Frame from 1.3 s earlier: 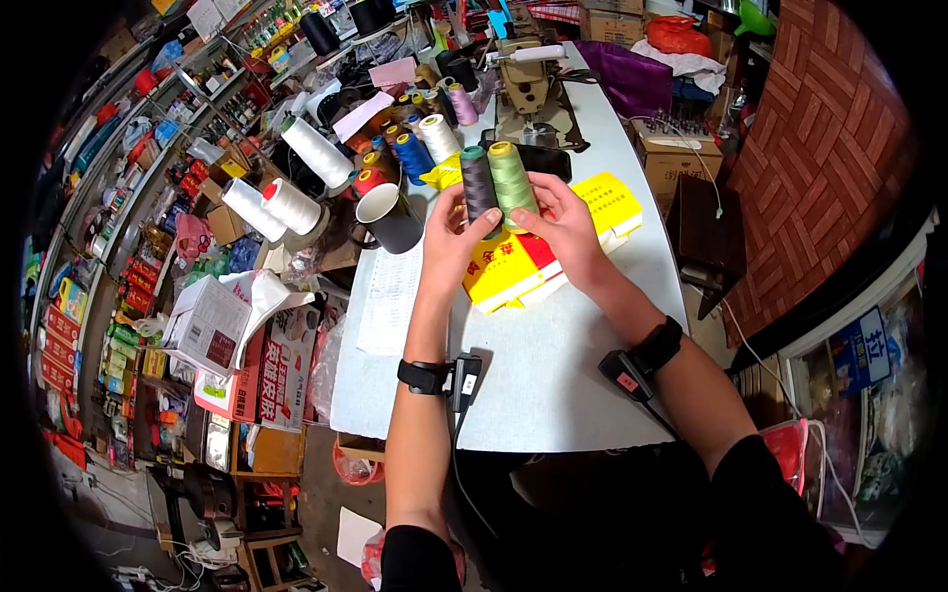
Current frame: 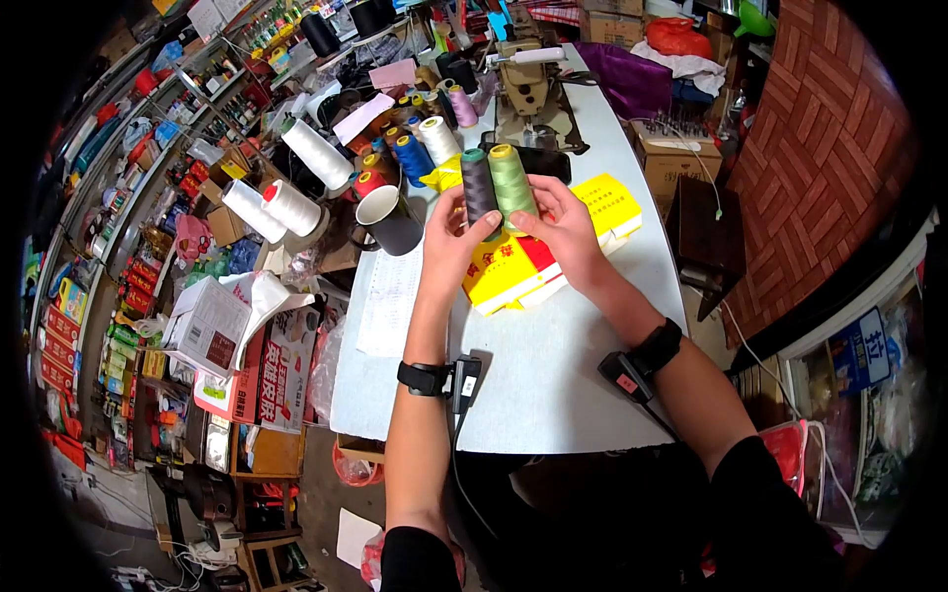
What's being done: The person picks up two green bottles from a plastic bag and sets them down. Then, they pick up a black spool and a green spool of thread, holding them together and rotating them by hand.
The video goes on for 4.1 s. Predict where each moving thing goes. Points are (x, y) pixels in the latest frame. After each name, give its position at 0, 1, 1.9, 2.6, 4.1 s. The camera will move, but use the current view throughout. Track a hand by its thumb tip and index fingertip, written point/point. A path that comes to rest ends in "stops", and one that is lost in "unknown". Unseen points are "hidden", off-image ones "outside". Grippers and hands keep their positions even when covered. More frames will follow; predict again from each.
black thread spool with teal top: (480, 192) (421, 202) (450, 217) (437, 225) (427, 210)
light green thread spool with yellow top: (512, 188) (516, 187) (514, 192) (493, 188) (452, 136)
left hand: (499, 216)/(479, 188) (442, 214)/(418, 203) (465, 236)/(445, 219) (411, 204)/(397, 195) (437, 210)/(418, 191)
right hand: (513, 215)/(518, 179) (517, 211)/(527, 172) (514, 212)/(522, 179) (485, 194)/(495, 175) (459, 118)/(457, 98)

